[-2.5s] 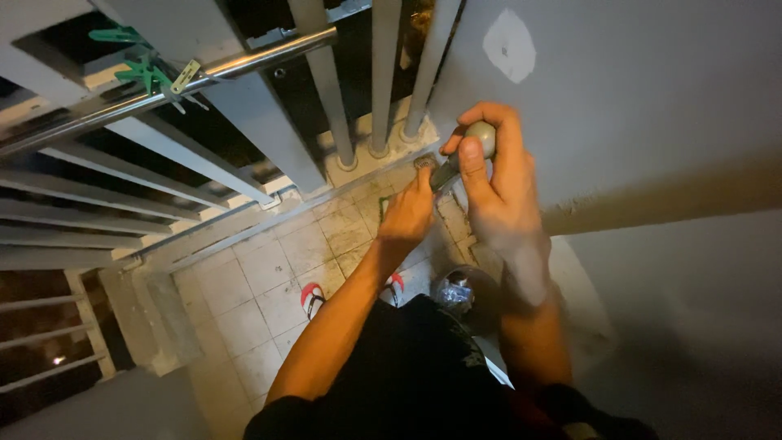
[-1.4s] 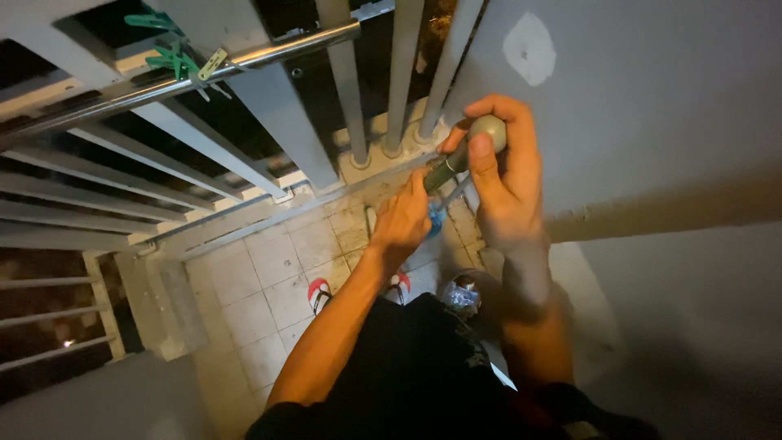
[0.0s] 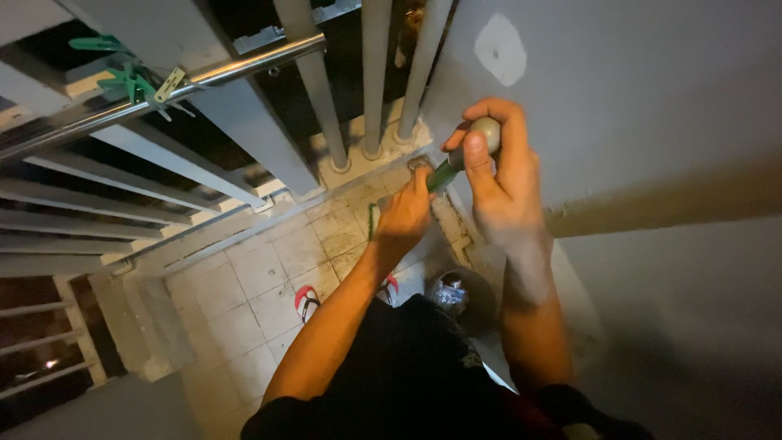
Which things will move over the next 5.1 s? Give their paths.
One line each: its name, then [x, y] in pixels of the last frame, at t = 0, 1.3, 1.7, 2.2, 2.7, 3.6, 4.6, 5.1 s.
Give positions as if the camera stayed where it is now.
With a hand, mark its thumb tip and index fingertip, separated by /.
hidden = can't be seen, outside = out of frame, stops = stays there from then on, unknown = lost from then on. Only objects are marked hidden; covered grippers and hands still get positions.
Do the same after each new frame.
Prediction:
green broom: [437, 180] [330, 179] [269, 173] [232, 158] [224, 148] [210, 122] [210, 146] [210, 146]
left hand: [431, 195]/[429, 173] [335, 195]/[325, 170] [277, 187]/[251, 170] [240, 174]/[216, 163] [231, 159]/[214, 161] [194, 140]/[165, 107] [203, 165]/[201, 144] [287, 192]/[298, 166]
right hand: [471, 134]/[466, 113] [268, 167]/[262, 92] [181, 152]/[154, 88] [136, 129]/[106, 59] [124, 111]/[118, 80] [149, 85]/[147, 51] [214, 158]/[220, 120] [301, 202]/[311, 160]

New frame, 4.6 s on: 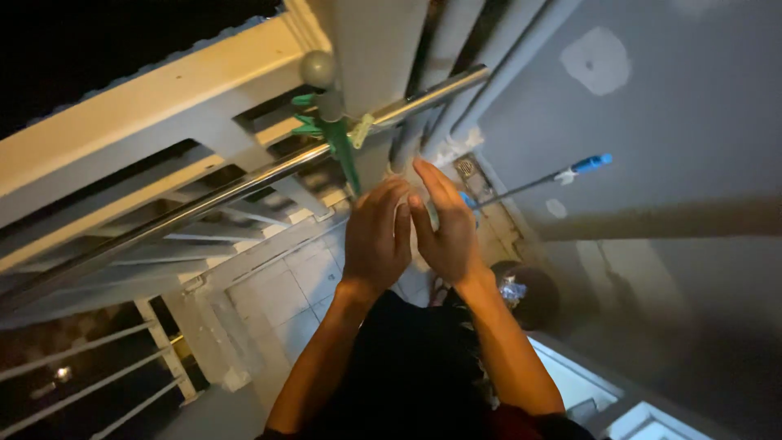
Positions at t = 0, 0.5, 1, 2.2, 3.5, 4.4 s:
blue long-handled dustpan: [470, 204] [470, 204] [470, 204] [489, 210] [478, 204] [494, 237]
left hand: [405, 206]/[402, 186] [483, 228]/[488, 201] [546, 240]/[552, 208] [565, 189]/[578, 169] [572, 194]/[585, 175] [627, 271]/[645, 243]
right hand: [414, 199]/[420, 162] [480, 232]/[495, 193] [541, 242]/[566, 212] [596, 187]/[617, 171] [599, 186]/[611, 177] [718, 249]/[733, 241]

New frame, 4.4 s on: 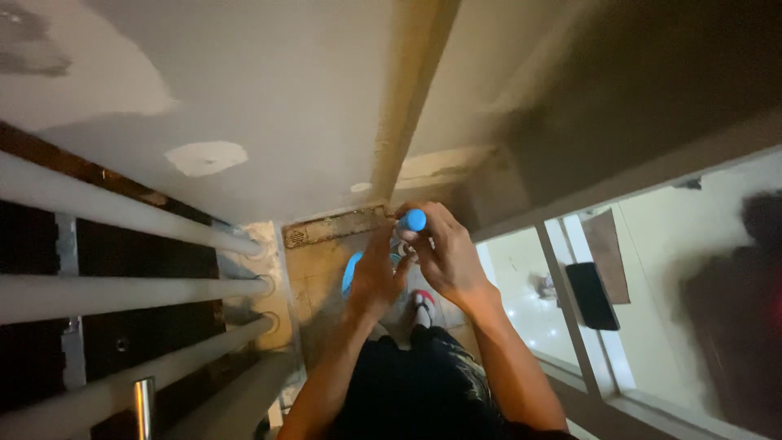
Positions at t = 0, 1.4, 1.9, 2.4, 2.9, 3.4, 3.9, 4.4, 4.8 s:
blue long-handled dustpan: [364, 269] [469, 227] [473, 231] [476, 237] [477, 244] [478, 246] [478, 244] [472, 247] [449, 244]
left hand: [414, 255]/[394, 223] [499, 257]/[506, 239] [492, 278]/[512, 254] [493, 295]/[512, 275] [496, 312]/[513, 291] [497, 322]/[515, 299] [496, 319]/[510, 298] [492, 317]/[504, 298] [475, 312]/[484, 291]
right hand: [405, 229]/[402, 212] [557, 302]/[555, 276] [564, 328]/[566, 307] [558, 370]/[563, 349] [560, 399]/[560, 381] [564, 411]/[557, 398] [558, 415]/[553, 398] [540, 422]/[538, 399] [514, 405]/[514, 381]

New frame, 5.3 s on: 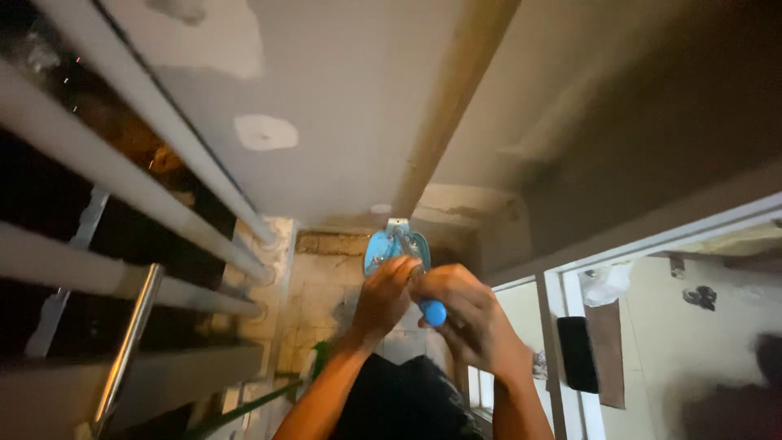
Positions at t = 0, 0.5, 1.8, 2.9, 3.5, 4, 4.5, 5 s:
blue long-handled dustpan: [397, 251] [344, 256] [371, 317] outside outside outside outside outside
left hand: [407, 280]/[414, 262] [366, 271]/[365, 255] [357, 301]/[343, 296] outside outside outside outside outside
right hand: [425, 317]/[416, 290] [381, 283]/[365, 251] [370, 294]/[348, 292] outside outside outside outside outside

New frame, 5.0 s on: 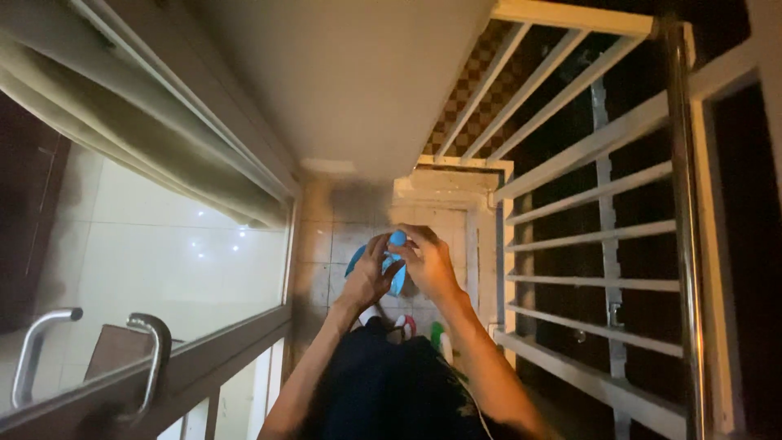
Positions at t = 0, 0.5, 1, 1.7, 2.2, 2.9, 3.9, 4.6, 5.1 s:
blue long-handled dustpan: [386, 265] [366, 251] [354, 241] [349, 235] [349, 235] [351, 234] [355, 235] [360, 249] [360, 249]
left hand: [400, 264]/[390, 235] [381, 239]/[365, 213] [380, 217]/[372, 200] [371, 200]/[349, 183] [368, 203]/[349, 188] [354, 222]/[331, 211] [340, 258]/[317, 249] [351, 323]/[328, 322] [375, 376]/[352, 394]
right hand: [395, 248]/[399, 227] [371, 221]/[371, 203] [362, 197]/[363, 182] [352, 184]/[349, 170] [351, 190]/[348, 175] [348, 189]/[340, 174] [341, 207]/[327, 181] [350, 297]/[329, 292] [361, 344]/[330, 352]

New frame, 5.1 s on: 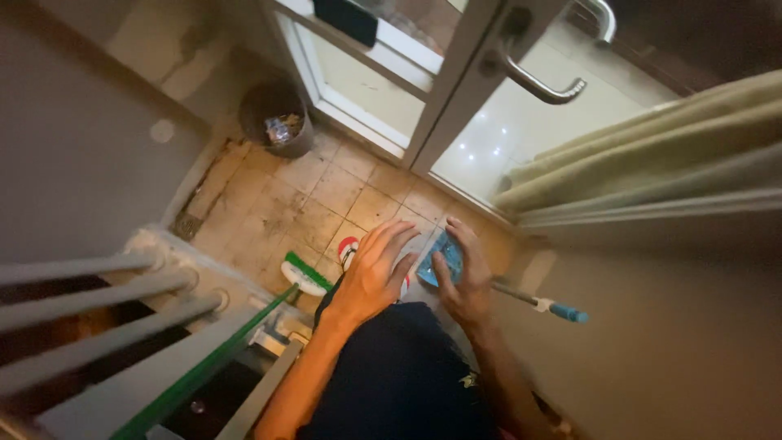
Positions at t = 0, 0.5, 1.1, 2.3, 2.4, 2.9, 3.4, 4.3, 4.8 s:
green broom: [220, 354] [220, 354] [220, 354] [220, 354] [220, 354] [220, 354] [220, 354] [174, 345] [205, 299]
left hand: [413, 256]/[414, 230] [349, 245]/[337, 217] [267, 244]/[248, 217] [233, 330]/[192, 325] [228, 342]/[186, 339] [169, 421]/[128, 429] outside [128, 432]/outside [157, 373]/[108, 377]
right hand: [438, 254]/[451, 227] [374, 239]/[379, 205] [286, 234]/[278, 195] [243, 299]/[207, 271] [236, 310]/[199, 282] [183, 381]/[139, 361] [151, 426]/[103, 413] [130, 415]/[91, 415] [149, 352]/[123, 339]

